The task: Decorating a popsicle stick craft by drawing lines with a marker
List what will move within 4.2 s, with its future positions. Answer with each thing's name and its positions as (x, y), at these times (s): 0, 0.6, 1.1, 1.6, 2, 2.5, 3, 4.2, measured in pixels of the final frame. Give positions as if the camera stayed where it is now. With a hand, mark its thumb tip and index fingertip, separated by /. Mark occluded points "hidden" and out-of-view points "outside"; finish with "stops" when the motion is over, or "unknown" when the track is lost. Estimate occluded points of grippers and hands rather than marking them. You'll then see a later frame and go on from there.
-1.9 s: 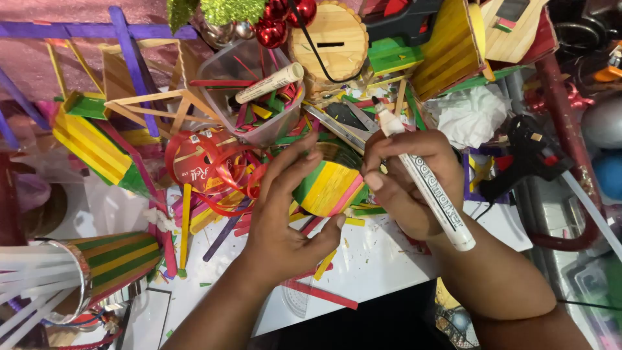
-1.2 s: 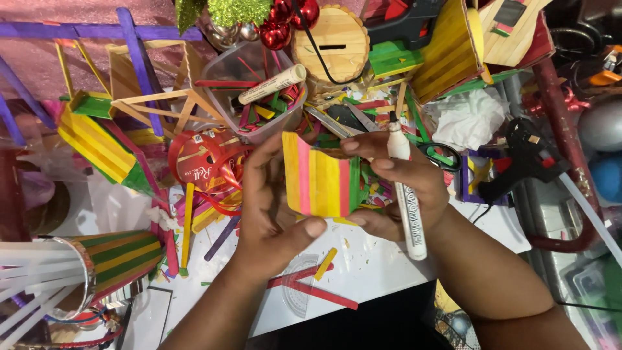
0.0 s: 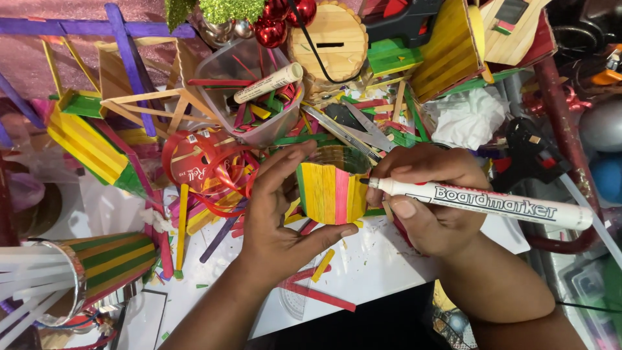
white Boardmarker pen: (478, 201) (479, 202) (482, 206) (480, 208) (481, 209) (482, 217) (481, 224) (476, 229)
right hand: (396, 200)/(395, 174) (388, 201)/(389, 178) (387, 204)/(386, 182) (384, 210)/(382, 189) (385, 209)/(382, 188) (383, 218)/(381, 195) (377, 225)/(373, 203) (375, 229)/(372, 211)

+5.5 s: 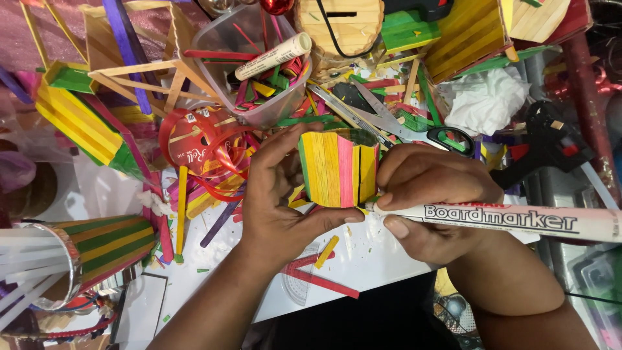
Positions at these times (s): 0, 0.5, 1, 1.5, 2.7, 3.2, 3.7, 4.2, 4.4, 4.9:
small yellow, pink and green popsicle stick cup: (339, 167) (339, 168) (339, 169) (339, 168) (340, 170) (341, 172) (342, 175) (346, 177) stops
white Boardmarker pen: (500, 217) (500, 219) (505, 216) (511, 210) (508, 203) (514, 194) (519, 189) stops
left hand: (357, 222)/(299, 136) (358, 223)/(297, 137) (357, 225)/(297, 136) (357, 226)/(297, 134) (357, 226)/(298, 139) (360, 227)/(302, 138) (361, 229)/(304, 144) (364, 231)/(306, 146) stops
right hand: (389, 220)/(384, 200) (388, 220)/(383, 200) (395, 219)/(389, 199) (399, 214)/(393, 197) (399, 207)/(392, 185) (403, 200)/(399, 176) (403, 191)/(401, 168) (411, 184)/(409, 160) (410, 180)/(409, 156) (410, 180)/(411, 153)

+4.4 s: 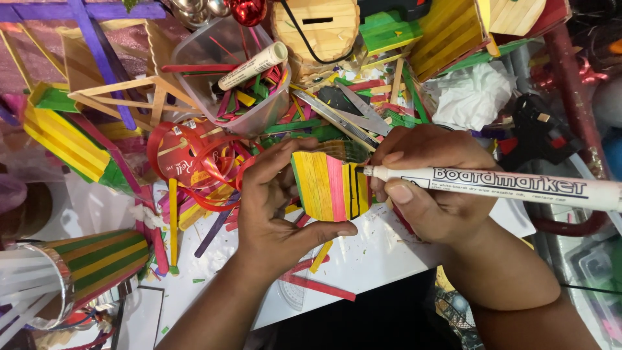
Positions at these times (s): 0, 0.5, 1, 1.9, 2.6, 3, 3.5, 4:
white Boardmarker pen: (501, 184) (500, 185) (500, 184) (503, 181) (503, 185) (500, 187) (494, 198) (490, 210)
right hand: (391, 182)/(388, 159) (391, 183)/(389, 156) (390, 181)/(389, 157) (394, 181)/(391, 157) (391, 190)/(389, 167) (389, 198)/(387, 175) (385, 207)/(380, 186) (380, 219)/(376, 204)

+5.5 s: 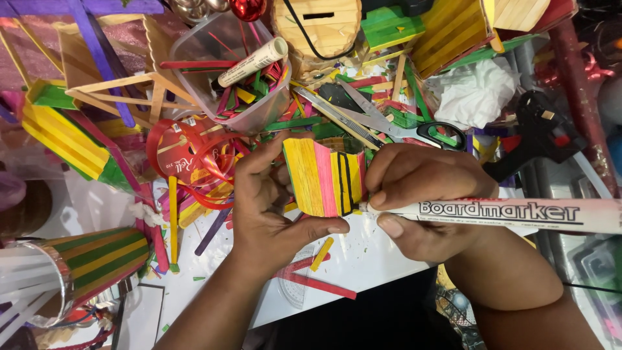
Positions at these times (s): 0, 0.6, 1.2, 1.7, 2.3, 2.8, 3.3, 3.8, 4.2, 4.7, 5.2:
small yellow, pink and green popsicle stick cup: (324, 176) (325, 176) (325, 176) (325, 177) (327, 176) (327, 177) (326, 181) (329, 184) (333, 187) stops
white Boardmarker pen: (494, 213) (494, 215) (497, 210) (501, 214) (502, 211) (505, 208) (509, 201) (513, 193) (519, 188) (521, 180) (523, 170)
left hand: (342, 234)/(280, 141) (342, 234)/(280, 145) (343, 232)/(281, 143) (343, 237)/(284, 145) (343, 236)/(283, 145) (345, 236)/(283, 144) (342, 241)/(282, 148) (343, 244)/(284, 148) (349, 248)/(289, 153) stops
right hand: (382, 220)/(378, 200) (383, 223)/(378, 208) (385, 220)/(382, 206) (391, 223)/(382, 208) (390, 221)/(386, 208) (392, 214)/(384, 200) (394, 211)/(384, 200) (398, 206)/(386, 190) (403, 201)/(399, 176) (404, 192)/(396, 174) (410, 182)/(404, 165)

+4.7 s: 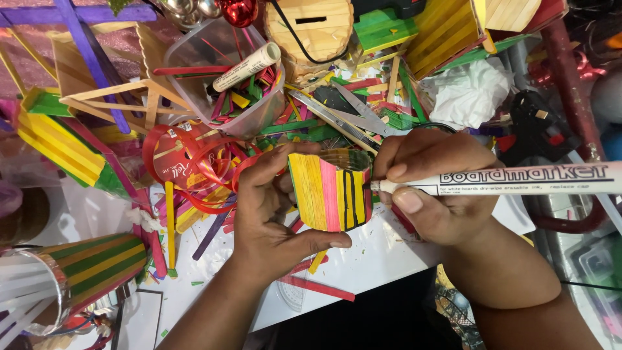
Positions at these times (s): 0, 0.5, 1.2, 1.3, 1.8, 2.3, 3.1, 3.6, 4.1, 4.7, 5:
white Boardmarker pen: (513, 181) (514, 171) (516, 169) (516, 169) (514, 171) (510, 180) (502, 189) (503, 189) (496, 199) (500, 198) (508, 187)
right hand: (398, 194)/(390, 176) (404, 184)/(397, 167) (406, 184)/(398, 167) (408, 183)/(408, 164) (402, 191)/(391, 173) (397, 200)/(391, 182) (390, 211)/(385, 195) (392, 209)/(382, 192) (386, 222)/(379, 205) (386, 216)/(381, 200) (397, 205)/(388, 185)

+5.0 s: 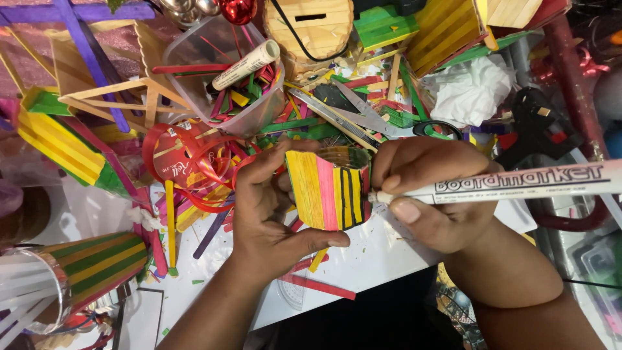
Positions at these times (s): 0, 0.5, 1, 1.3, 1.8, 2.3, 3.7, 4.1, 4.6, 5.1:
white Boardmarker pen: (509, 186) (518, 175) (518, 176) (513, 179) (515, 173) (511, 181) (521, 176) stops
right hand: (397, 204)/(388, 184) (409, 187)/(401, 168) (408, 186)/(400, 166) (403, 192)/(396, 166) (405, 184)/(400, 163) (401, 195)/(393, 166) (408, 185)/(403, 167) (410, 186)/(403, 166) (408, 193)/(400, 173) (403, 193)/(396, 177)

